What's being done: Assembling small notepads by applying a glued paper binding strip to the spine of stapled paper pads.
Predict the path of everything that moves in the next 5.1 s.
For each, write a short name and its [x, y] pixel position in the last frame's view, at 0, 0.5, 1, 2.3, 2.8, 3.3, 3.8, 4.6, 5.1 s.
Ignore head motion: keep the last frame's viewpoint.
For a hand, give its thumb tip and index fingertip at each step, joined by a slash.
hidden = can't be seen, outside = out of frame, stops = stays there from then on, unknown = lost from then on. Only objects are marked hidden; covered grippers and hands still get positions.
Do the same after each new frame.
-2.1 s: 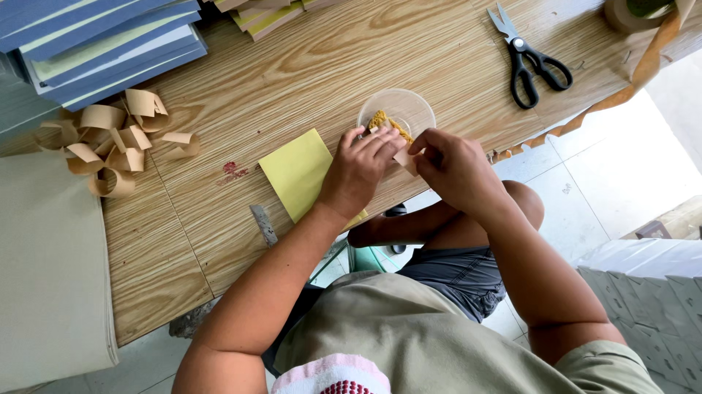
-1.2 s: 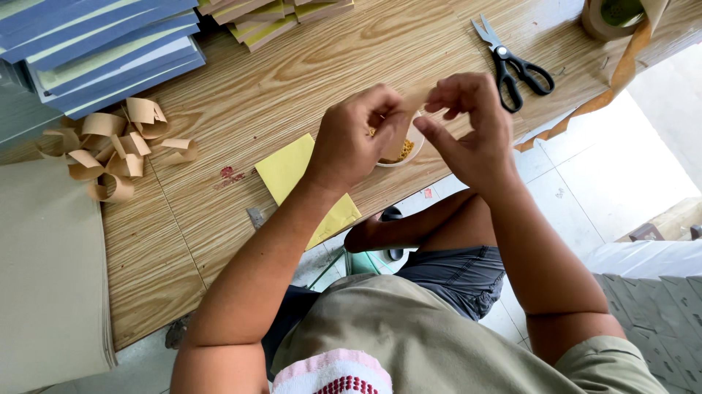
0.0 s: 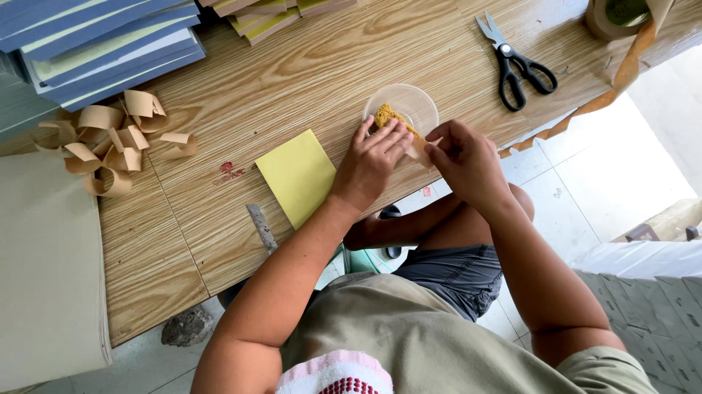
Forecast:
brown paper binding strip: [418, 149] [389, 179] [336, 247] [331, 232] [331, 231] [331, 230] [326, 232] [322, 238] [290, 160]
yellow notepad with grey back: [299, 178] [299, 178] [299, 178] [299, 178] [299, 178] [299, 178] [297, 182] [292, 208] [313, 208]
left hand: [404, 150]/[414, 135] [364, 169]/[364, 163] [312, 258]/[297, 251] [305, 238]/[293, 237] [305, 238]/[293, 236] [289, 243]/[290, 234] [310, 245]/[315, 218] [299, 238]/[305, 233] [283, 170]/[276, 164]
right hand: [434, 151]/[432, 139] [418, 184]/[417, 166] [357, 228]/[360, 215] [354, 211]/[358, 199] [354, 210]/[358, 200] [365, 201]/[360, 197] [332, 244]/[322, 206] [352, 225]/[335, 223] [304, 162]/[300, 152]

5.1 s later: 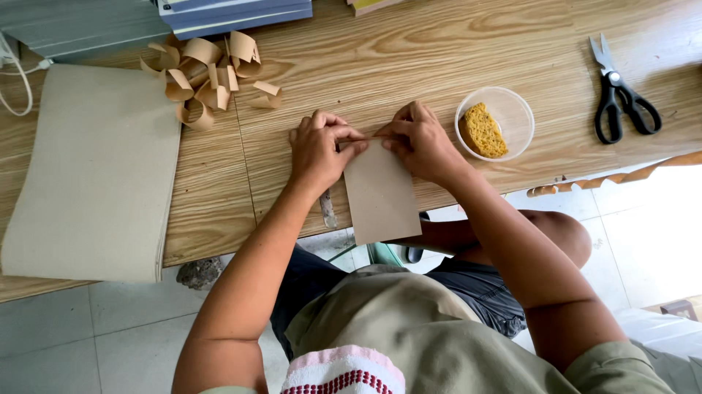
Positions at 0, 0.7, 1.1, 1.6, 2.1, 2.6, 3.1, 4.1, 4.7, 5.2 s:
brown paper binding strip: [372, 138] [374, 145] [375, 149] [370, 151] outside hidden hidden hidden hidden hidden
yellow notepad with grey back: [382, 190] [384, 199] [382, 198] [374, 193] [509, 3] outside outside outside outside hidden
curled brown paper strip: [265, 95] [265, 95] [265, 95] [265, 95] [270, 94] [261, 97] [310, 138] [241, 97] stops
left hand: [364, 146]/[358, 139] [369, 159]/[367, 152] [369, 179]/[343, 150] [365, 182]/[340, 149] [274, 111]/[269, 88] [274, 109]/[265, 105] [308, 130]/[307, 133] [231, 105]/[206, 89] [157, 84]/[119, 59] outside
right hand: [383, 144]/[383, 133] [373, 159]/[372, 148] [382, 178]/[406, 142] [372, 244]/[359, 224] outside outside [337, 144]/[328, 131] [323, 88]/[324, 77] [313, 93]/[316, 85] [298, 104]/[301, 91]

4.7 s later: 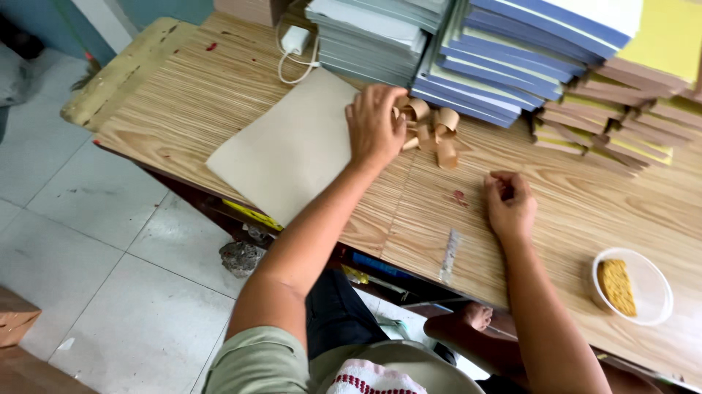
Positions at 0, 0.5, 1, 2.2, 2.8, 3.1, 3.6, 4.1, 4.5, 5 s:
stack of yellow notepads: hidden hidden hidden hidden hidden hidden hidden outside [211, 2] [247, 28]
stack of yellow notepads: [247, 11] [247, 11] [247, 11] [234, 4] outside outside [218, 2] [222, 29] [227, 71] [248, 80]
white charger with cable: [295, 41] [295, 41] [295, 41] [295, 41] [305, 44] stops
left hand: [403, 116]/[405, 93] [276, 59]/[204, 21] [285, 21]/outside [241, 19]/outside [289, 14]/[247, 12] outside/[211, 3] [244, 14]/outside [263, 40]/[205, 19] [262, 88]/[198, 67] [259, 96]/[193, 72]
right hand: [489, 180]/[495, 176] [477, 181]/[482, 174] [475, 192]/[482, 182] [471, 193]/[481, 182] [472, 191]/[478, 179] [472, 192]/[479, 179] [474, 190]/[480, 176] [482, 191]/[488, 179] [486, 194]/[495, 183] [358, 20]/[359, 19]

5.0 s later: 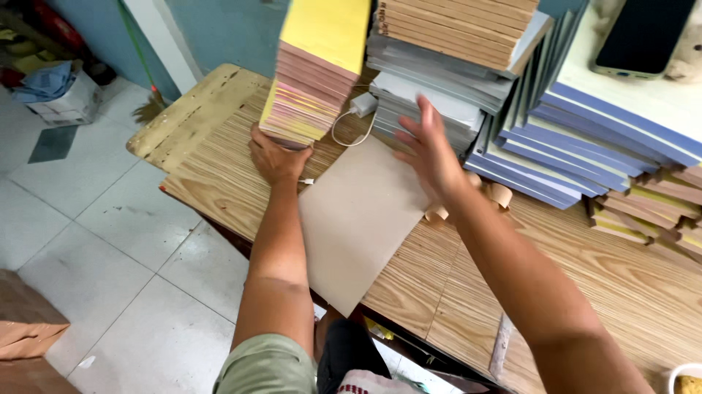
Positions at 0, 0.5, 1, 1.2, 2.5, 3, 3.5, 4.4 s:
stack of yellow notepads: [324, 38] [367, 70] [362, 89] [385, 154] [619, 223] [610, 255] [659, 351] [643, 361]
stack of yellow notepads: [310, 90] [343, 123] [349, 159] [377, 221] [588, 283] [611, 320] [628, 288] [580, 245]
stack of yellow notepads: [294, 123] [293, 105] [307, 110] stops
left hand: [312, 149]/[256, 125] [318, 61]/[306, 72] [343, 92]/[325, 110] [366, 147]/[362, 152] [635, 206]/[591, 190] outside/[636, 239] outside/[622, 294] [561, 246]/[552, 225]
right hand: [431, 108]/[423, 98] [387, 72]/[362, 78] [389, 105]/[370, 120] [423, 163]/[402, 179] [656, 249]/[625, 243] [632, 276]/[617, 261] outside/[668, 372] outside/[661, 372]

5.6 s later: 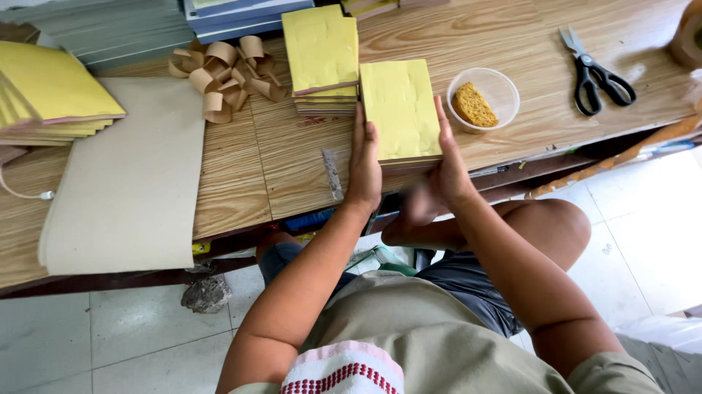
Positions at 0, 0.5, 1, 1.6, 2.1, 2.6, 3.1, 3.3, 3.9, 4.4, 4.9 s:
curled brown paper strip: [269, 88] [269, 88] [266, 76] [324, 29] [525, 154] [520, 96] [531, 97] [528, 96] [536, 121] [576, 93] [526, 92]
stack of yellow notepads: [400, 112] [407, 101] [404, 101] [396, 97] [403, 97] stops
left hand: [368, 120]/[356, 101] [384, 130]/[364, 100] [289, 102]/[299, 87] [328, 53]/[323, 56] [521, 139]/[512, 140] [507, 82]/[495, 86] [515, 81]/[507, 78] [520, 83]/[520, 54] [525, 128]/[531, 116] [569, 106]/[571, 94] [521, 87]/[510, 74]
right hand: [445, 130]/[439, 97] [460, 110]/[439, 87] [462, 113]/[446, 90] [442, 104]/[435, 78] [508, 177]/[522, 153] [531, 107]/[532, 96] [538, 110]/[545, 100] [532, 109]/[538, 99] [546, 129]/[546, 112] [573, 96]/[579, 90] [541, 98]/[558, 85]

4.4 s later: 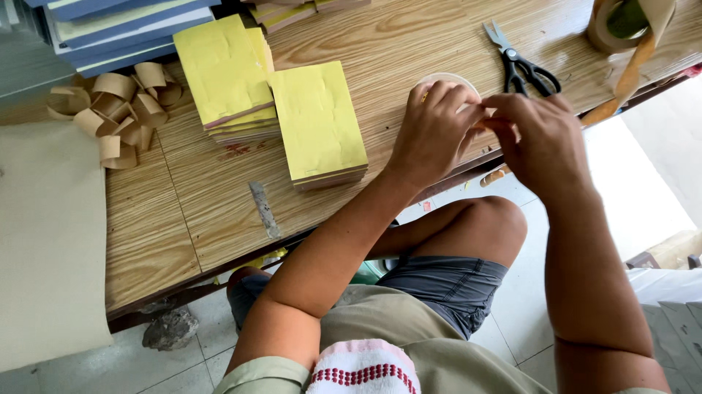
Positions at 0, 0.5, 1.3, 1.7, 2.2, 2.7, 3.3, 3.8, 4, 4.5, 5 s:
curled brown paper strip: [485, 115] [445, 107] [457, 128] [461, 129] [374, 209] [319, 171] [319, 164] [315, 163] [317, 165] [321, 166] [314, 152]
left hand: [484, 123]/[483, 112] [438, 100]/[425, 88] [447, 144]/[445, 113] [450, 142]/[446, 115] [357, 215]/[344, 197] [298, 186]/[279, 182] [299, 179]/[287, 180] [298, 175]/[288, 179] [301, 179]/[290, 181] [297, 177]/[289, 180] [322, 151]/[279, 143]
right hand: [484, 116]/[488, 109] [460, 111]/[475, 96] [468, 131]/[472, 110] [475, 134]/[490, 115] [417, 211]/[430, 186] [362, 172]/[378, 155] [356, 164]/[373, 146] [358, 163]/[374, 145] [359, 162]/[373, 148] [365, 168]/[371, 152] [338, 161]/[364, 135]

